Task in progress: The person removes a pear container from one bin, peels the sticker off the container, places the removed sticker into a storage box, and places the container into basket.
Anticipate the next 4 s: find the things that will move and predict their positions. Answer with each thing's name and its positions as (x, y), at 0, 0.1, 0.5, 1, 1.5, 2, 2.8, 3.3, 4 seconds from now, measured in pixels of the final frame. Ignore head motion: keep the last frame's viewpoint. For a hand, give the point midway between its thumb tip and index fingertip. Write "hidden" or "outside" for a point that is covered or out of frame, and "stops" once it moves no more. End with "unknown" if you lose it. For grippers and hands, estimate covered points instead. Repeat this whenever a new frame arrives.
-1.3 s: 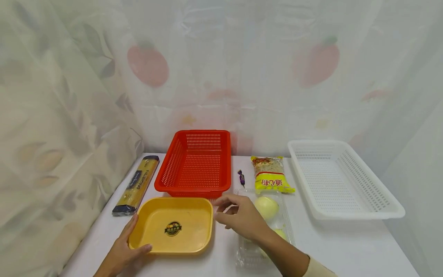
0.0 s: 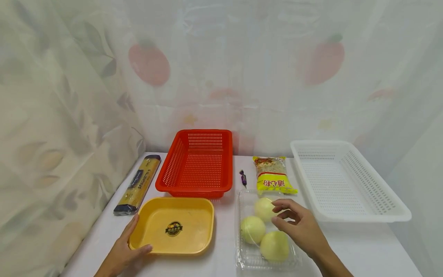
right hand: (268, 213) (271, 213) (283, 212) (283, 214) (276, 218) (274, 223) stops

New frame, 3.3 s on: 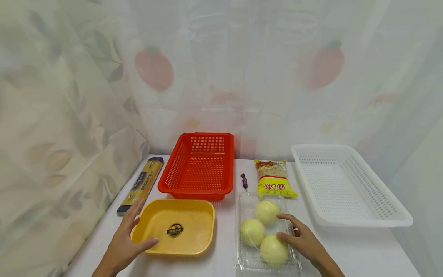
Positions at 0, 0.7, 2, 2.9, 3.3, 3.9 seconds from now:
left hand: (146, 218) (167, 216) (226, 224) (240, 227) (243, 226) (245, 225)

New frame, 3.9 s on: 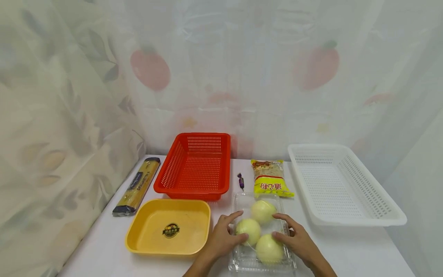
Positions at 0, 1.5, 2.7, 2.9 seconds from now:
clear plastic container of pears: (262, 232) (260, 221) (223, 176) (216, 167)
left hand: (241, 225) (240, 212) (204, 167) (197, 160)
right hand: (269, 225) (268, 212) (231, 167) (223, 160)

